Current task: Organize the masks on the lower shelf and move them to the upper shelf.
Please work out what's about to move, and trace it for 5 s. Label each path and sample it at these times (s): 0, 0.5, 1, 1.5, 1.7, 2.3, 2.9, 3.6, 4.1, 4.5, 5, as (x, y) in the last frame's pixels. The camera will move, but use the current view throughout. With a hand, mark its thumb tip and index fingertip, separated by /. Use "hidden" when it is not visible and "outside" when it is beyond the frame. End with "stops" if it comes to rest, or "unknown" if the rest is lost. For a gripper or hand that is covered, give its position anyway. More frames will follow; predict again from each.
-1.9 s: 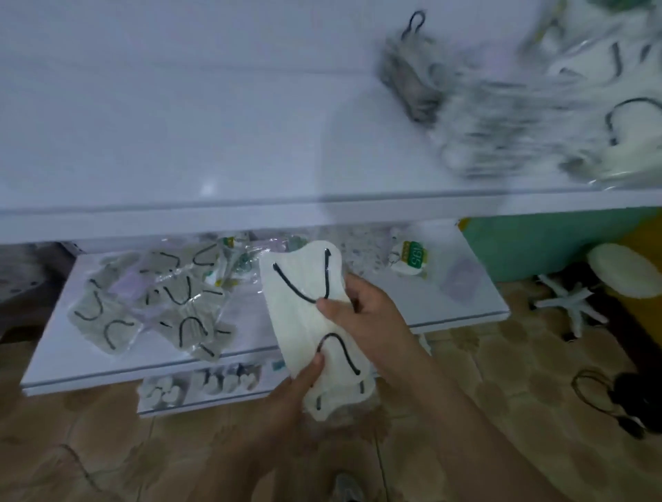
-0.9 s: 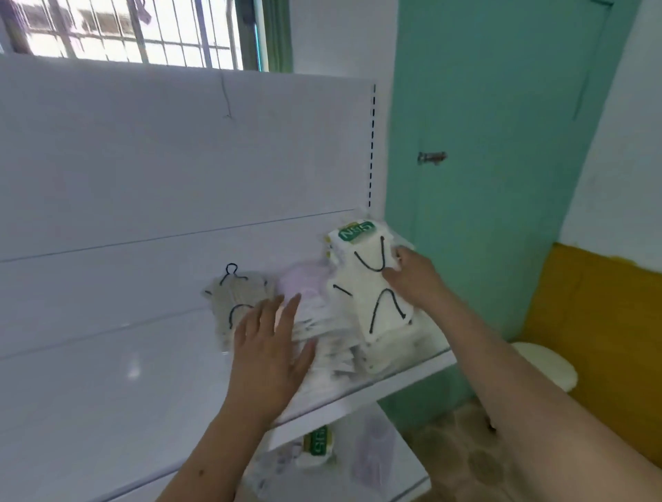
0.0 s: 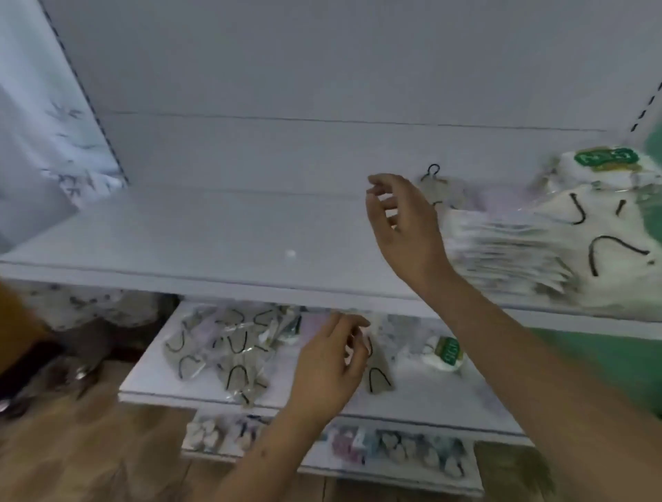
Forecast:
stack of beige masks with black loops: (184, 354) (184, 354) (184, 354) (163, 387) (179, 389) (202, 387) (189, 399) (159, 389) (160, 380) (174, 368) (182, 354)
left hand: (361, 334)/(368, 323) (223, 436)/(221, 417) (168, 399)/(164, 394) (161, 382)/(162, 391) (173, 386)/(173, 390) (194, 387)/(194, 385) (182, 386)/(181, 390) (153, 379)/(153, 381) (149, 364)/(148, 369) (162, 357)/(163, 356) (175, 343)/(184, 344)
right hand: (370, 194)/(371, 179) (234, 357)/(246, 339) (191, 363)/(209, 360) (186, 395)/(189, 402) (224, 373)/(248, 351) (247, 343)/(253, 341) (239, 388)/(257, 372) (183, 373)/(193, 366) (209, 332)/(221, 331) (228, 336)/(234, 319) (188, 359)/(196, 356)

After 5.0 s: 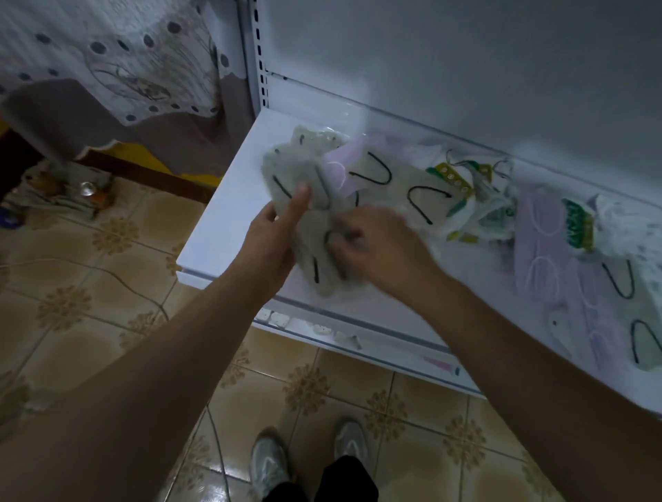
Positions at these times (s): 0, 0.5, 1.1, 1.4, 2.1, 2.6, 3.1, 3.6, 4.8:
stack of beige masks with black loops: (307, 217) (283, 236) (249, 226) (260, 228) (271, 234) (248, 230) (233, 228) (220, 225) (218, 229)
left hand: (312, 195)/(312, 198) (259, 221)/(259, 212) (238, 226)/(232, 210) (251, 230)/(245, 218) (257, 235)/(255, 223) (248, 214)/(245, 209) (220, 221)/(217, 213) (209, 218)/(206, 211) (209, 225)/(203, 215)
right hand: (336, 236)/(344, 231) (433, 198)/(425, 201) (342, 205)/(352, 184) (358, 233)/(365, 203) (360, 251)/(377, 208) (258, 256)/(264, 221) (343, 212)/(368, 196) (301, 195)/(311, 204) (304, 236)/(318, 217)

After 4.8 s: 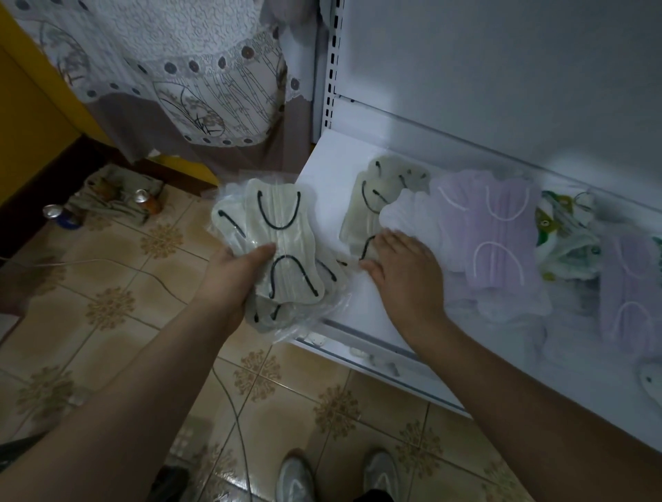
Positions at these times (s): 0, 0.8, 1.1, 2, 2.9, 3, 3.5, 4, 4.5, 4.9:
stack of beige masks with black loops: (283, 250) (288, 258) (294, 259) (281, 261) (288, 254) (290, 250) (276, 246) (268, 242) (277, 242) (277, 247)
left hand: (276, 247)/(269, 236) (280, 244)/(268, 235) (287, 245)/(278, 236) (270, 250)/(267, 242) (283, 242)/(272, 233) (285, 235)/(271, 225) (276, 237)/(270, 233) (235, 223)/(261, 225) (274, 231)/(281, 226) (276, 241)/(275, 232)
right hand: (366, 261)/(379, 242) (411, 253)/(460, 229) (357, 247)/(373, 224) (404, 242)/(434, 216) (385, 144)/(389, 149) (375, 134)/(379, 133) (316, 248)/(331, 198) (347, 211)/(349, 217) (322, 214)/(334, 183) (383, 238)/(416, 196)

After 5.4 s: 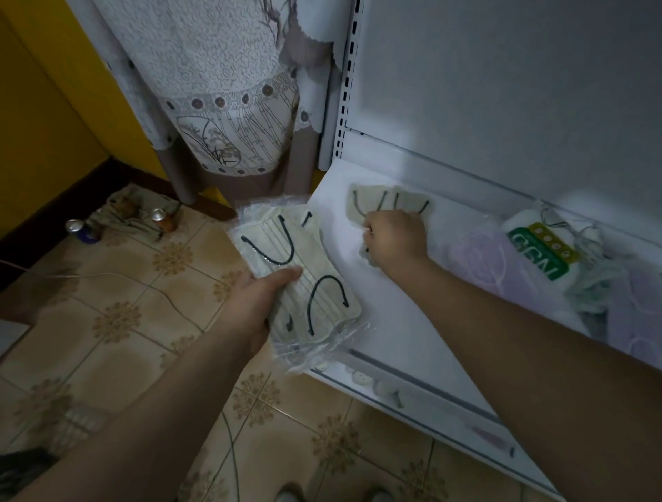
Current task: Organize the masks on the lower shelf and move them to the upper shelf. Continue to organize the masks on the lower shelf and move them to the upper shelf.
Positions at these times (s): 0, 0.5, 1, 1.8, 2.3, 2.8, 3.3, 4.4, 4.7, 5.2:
stack of beige masks with black loops: (298, 277) (279, 277) (271, 274) hidden hidden hidden hidden hidden hidden hidden
left hand: (302, 270)/(296, 261) (274, 261)/(270, 255) (251, 242)/(264, 249) unknown
right hand: (371, 230)/(375, 233) (326, 243)/(321, 229) (316, 212)/(319, 209) unknown

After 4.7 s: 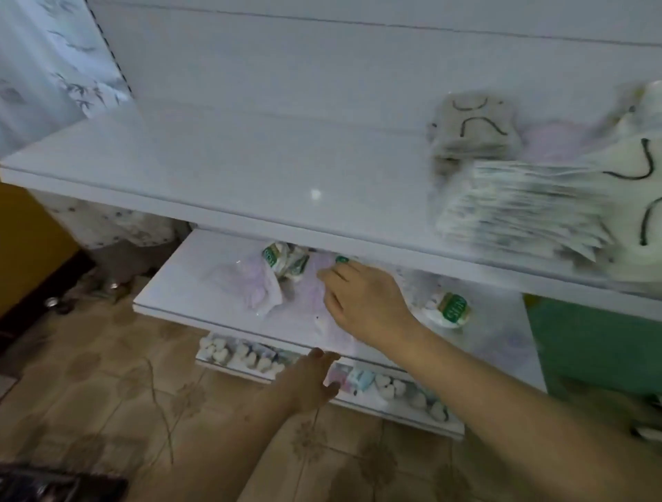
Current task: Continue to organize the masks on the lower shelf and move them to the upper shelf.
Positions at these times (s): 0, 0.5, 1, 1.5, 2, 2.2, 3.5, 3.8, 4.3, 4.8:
single beige mask with black loops: (370, 309) (370, 309) (362, 314) (298, 324) (429, 139) (484, 113) (474, 115) (474, 115) hidden hidden
stack of purple masks: (343, 314) (343, 314) (343, 314) (343, 314) (343, 314) (343, 314) (343, 314) (345, 313) (347, 312) (303, 302)
left hand: (339, 379)/(339, 350) (345, 357)/(346, 344) (349, 331)/(348, 339) (281, 363)/(262, 370) (392, 207)/(380, 186) (472, 152)/(450, 120) (304, 318)/(316, 306) (284, 366)/(289, 350) (316, 344)/(318, 333) (298, 318)/(299, 317)
right hand: (331, 284)/(322, 274) (374, 327)/(397, 324) (355, 335)/(362, 331) (267, 295)/(288, 297) (473, 70)/(474, 85) (545, 73)/(540, 79) (282, 167)/(285, 141) (304, 300)/(302, 290) (344, 314)/(367, 310) (324, 287)/(330, 300)

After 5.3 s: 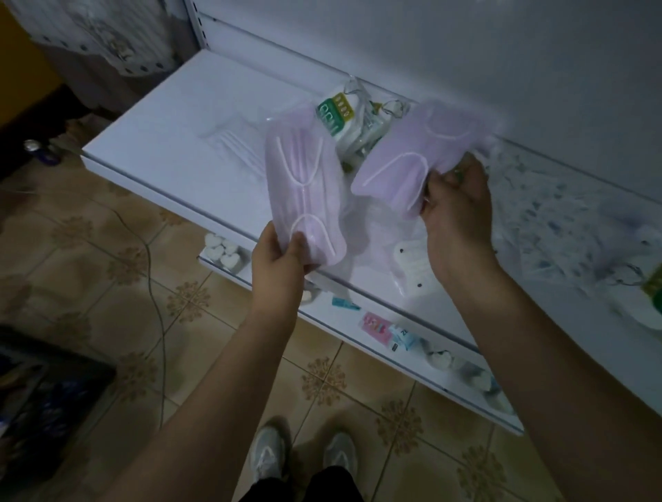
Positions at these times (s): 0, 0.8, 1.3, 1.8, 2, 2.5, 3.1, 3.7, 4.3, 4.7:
stack of purple masks: (305, 191) (189, 186) (155, 139) (151, 157) (152, 162) (143, 160) (196, 132) (203, 161) (201, 175) (275, 211)
left hand: (301, 235)/(301, 217) (197, 202)/(195, 197) (166, 155)/(175, 153) (163, 167)/(162, 166) (161, 174)/(158, 170) (158, 169)/(153, 164) (190, 140)/(186, 136) (215, 162)/(218, 159) (217, 179)/(222, 175) (264, 180)/(292, 184)
right hand: (422, 178)/(433, 155) (293, 164)/(311, 155) (229, 130)/(243, 100) (215, 154)/(247, 148) (236, 174)/(277, 156) (268, 139)/(278, 137) (214, 106)/(223, 114) (311, 196)/(341, 186) (351, 162)/(356, 158) (292, 160)/(310, 144)

